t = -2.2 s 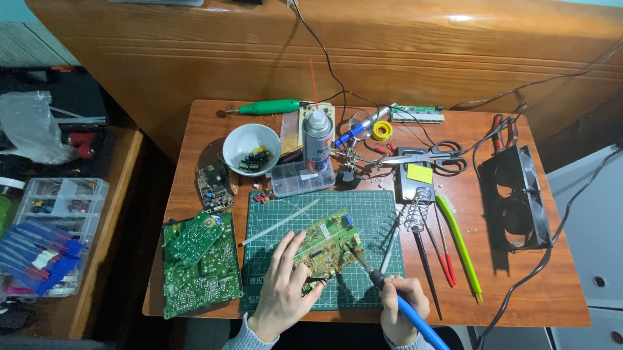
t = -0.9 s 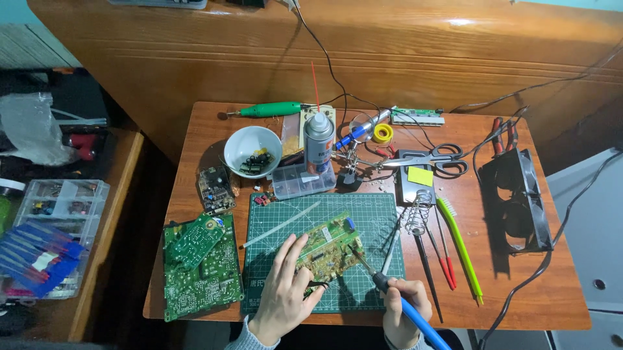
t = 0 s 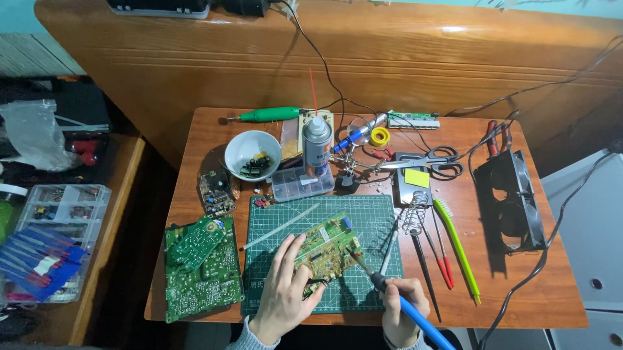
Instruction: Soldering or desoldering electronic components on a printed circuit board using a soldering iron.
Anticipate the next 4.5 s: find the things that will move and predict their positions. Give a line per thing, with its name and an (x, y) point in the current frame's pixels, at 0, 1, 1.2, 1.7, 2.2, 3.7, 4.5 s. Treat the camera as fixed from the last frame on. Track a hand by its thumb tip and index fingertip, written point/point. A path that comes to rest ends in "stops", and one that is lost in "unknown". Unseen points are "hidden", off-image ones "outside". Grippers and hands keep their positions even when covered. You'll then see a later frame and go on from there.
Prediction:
blue-handled soldering iron: (401, 301) (399, 302) (398, 301) (397, 297) (392, 293) (387, 286) (390, 286)
black curved tweezers: (316, 281) (313, 277) (312, 274) (310, 268) stops
right hand: (392, 285)/(388, 285) (391, 284)/(387, 282) (387, 282)/(384, 282) (385, 278)/(382, 280) (382, 275)/(377, 278) (377, 267)/(375, 278) (380, 268)/(377, 275)

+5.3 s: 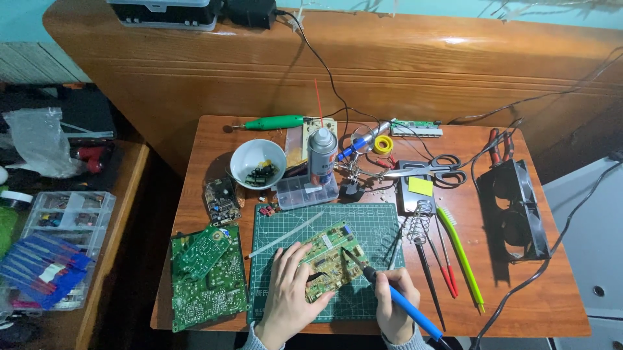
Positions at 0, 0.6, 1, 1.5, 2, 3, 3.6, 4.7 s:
blue-handled soldering iron: (393, 294) (392, 294) (390, 294) (389, 293) (397, 298) (403, 313) (401, 315) (389, 322)
black curved tweezers: (316, 275) (316, 275) (317, 275) (317, 275) (316, 275) (315, 275) (313, 274) (316, 289)
left hand: (333, 293)/(313, 280) (334, 293)/(312, 280) (334, 293)/(312, 280) (335, 294)/(313, 280) (334, 294)/(312, 280) (335, 294)/(312, 280) (336, 296)/(310, 276) (320, 287)/(305, 288)
right hand: (382, 273)/(379, 284) (380, 275)/(378, 286) (379, 274)/(377, 286) (376, 275)/(373, 282) (388, 278)/(384, 286) (394, 292)/(391, 305) (392, 296)/(387, 303) (378, 303)/(375, 306)

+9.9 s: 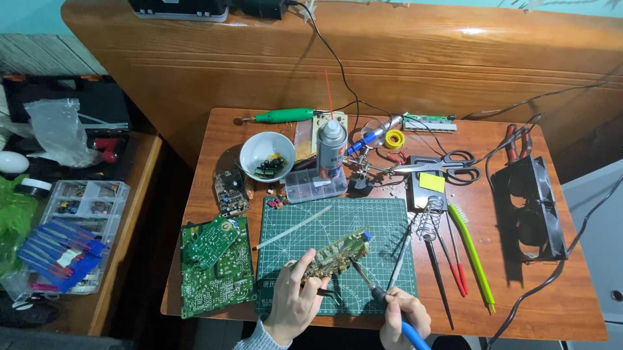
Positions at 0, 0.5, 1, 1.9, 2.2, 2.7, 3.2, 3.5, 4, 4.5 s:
black curved tweezers: (326, 293) (325, 292) (321, 285) (320, 281) (320, 281) (321, 283) (321, 284) (323, 288) stops

